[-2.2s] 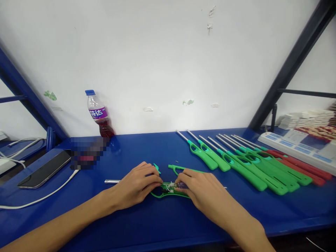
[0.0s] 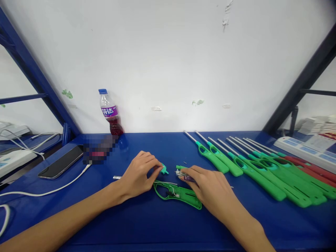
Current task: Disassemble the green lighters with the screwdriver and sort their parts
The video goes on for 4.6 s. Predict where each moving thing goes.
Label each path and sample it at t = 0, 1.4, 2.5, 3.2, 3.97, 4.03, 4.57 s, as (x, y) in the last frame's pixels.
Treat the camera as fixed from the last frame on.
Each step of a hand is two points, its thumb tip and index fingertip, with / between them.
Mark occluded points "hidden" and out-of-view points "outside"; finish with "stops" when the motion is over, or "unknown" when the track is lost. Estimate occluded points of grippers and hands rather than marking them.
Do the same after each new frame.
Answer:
green lighter casing half (smooth cover): (182, 169) (202, 176) stops
metal nozzle tube with igniter wire: (119, 178) (120, 177) (116, 181) (144, 159) (148, 144) (148, 143) (149, 136)
left hand: (162, 167)/(162, 170) (160, 180)/(164, 185) (163, 171)/(153, 179) (152, 157)/(146, 160) unknown
right hand: (187, 177)/(180, 173) (215, 177)/(218, 173) (194, 201)/(193, 196) (195, 202)/(194, 201) (191, 195)/(187, 193) (191, 195)/(187, 193) (186, 190)/(186, 191)

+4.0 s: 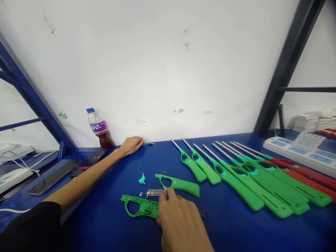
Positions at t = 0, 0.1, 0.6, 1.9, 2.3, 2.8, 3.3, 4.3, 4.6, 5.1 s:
green lighter casing half (inner side with ribs): (149, 208) (149, 208) (144, 211) (134, 158) (139, 163) (143, 168) (142, 169) (144, 169) (144, 170) (165, 154)
green lighter casing half (smooth cover): (178, 184) (178, 184) (178, 184) (178, 185) (176, 182) (169, 171) (164, 168) (146, 165) (146, 166) (165, 151)
metal nozzle tube with igniter wire: (132, 156) (133, 155) (136, 147) (132, 149) stops
right hand: (164, 207)/(161, 205) (164, 207)/(161, 205) (160, 203)/(158, 203) (188, 187)/(181, 181) (193, 187)/(176, 177) (187, 177)/(170, 167) (168, 176)/(168, 163) (149, 168)/(151, 165) (150, 170)/(151, 165) (168, 155)/(172, 151)

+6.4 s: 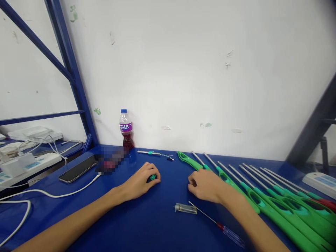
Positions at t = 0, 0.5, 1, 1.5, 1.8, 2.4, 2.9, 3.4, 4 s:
screwdriver with clear and red handle: (220, 225) (220, 225) (220, 225) (220, 225) (220, 225) (220, 225) (206, 199) (230, 190) (249, 203)
green long-neck lighter: (205, 167) (205, 167) (214, 177) (210, 157) (178, 178) (189, 208) (185, 204) (190, 222) (184, 218)
left hand: (161, 181)/(160, 183) (160, 178)/(162, 181) (159, 174)/(161, 178) (157, 171)/(163, 169) (159, 191)/(171, 179) (172, 213)/(182, 203) (171, 208)/(183, 201) (178, 222)/(186, 213) (176, 226)/(186, 210)
right hand: (192, 183)/(197, 192) (179, 171)/(176, 179) (205, 171)/(209, 165) (203, 155)/(203, 151) (177, 180)/(173, 171) (232, 189)/(223, 185) (223, 207)/(224, 217) (234, 192)/(232, 194) (248, 185)/(253, 200)

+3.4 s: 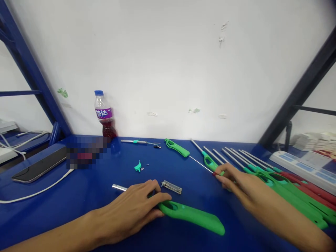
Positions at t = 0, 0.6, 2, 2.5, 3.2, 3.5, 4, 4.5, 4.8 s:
screwdriver with clear and red handle: (215, 174) (238, 189) (219, 188) (217, 185) (210, 186) (209, 184) (209, 185) (210, 184) (213, 186)
green long-neck lighter: (176, 210) (170, 207) (171, 205) (168, 208) (167, 205) stops
left hand: (163, 211)/(172, 201) (161, 215)/(172, 198) (160, 210)/(172, 194) (157, 215)/(166, 198) (158, 213)/(165, 198) stops
right hand: (219, 175)/(216, 177) (237, 170)/(239, 183) (212, 176)/(212, 182) (207, 185)/(204, 176) (212, 183)/(199, 180) (212, 174)/(199, 172) (209, 179)/(206, 179) (208, 175)/(206, 174) (210, 179)/(208, 178)

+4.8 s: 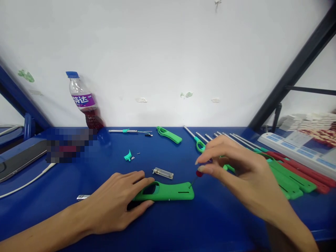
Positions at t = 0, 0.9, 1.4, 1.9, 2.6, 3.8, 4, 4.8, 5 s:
screwdriver with clear and red handle: (200, 172) (199, 169) (198, 167) (198, 169) (200, 162) (194, 161) (200, 163) (197, 167) (195, 170)
right hand: (199, 163)/(197, 163) (201, 160)/(195, 157) (202, 158)/(195, 154) (199, 160)/(197, 157) (197, 162)/(192, 156) (196, 167)/(185, 154) (200, 164)/(184, 162) (200, 164)/(195, 155) (193, 172)/(195, 166)

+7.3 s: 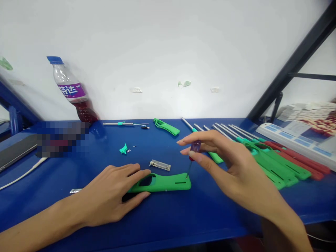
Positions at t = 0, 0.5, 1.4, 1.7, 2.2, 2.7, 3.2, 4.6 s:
screwdriver with clear and red handle: (193, 155) (192, 155) (196, 165) (196, 158) (194, 158) (196, 151) (205, 167) (200, 170)
right hand: (190, 154)/(181, 144) (189, 158)/(182, 147) (190, 163)/(187, 159) (189, 160)/(178, 150) (192, 159)/(184, 156) (195, 153)/(184, 145) (191, 175)/(189, 172) (188, 176)/(190, 179)

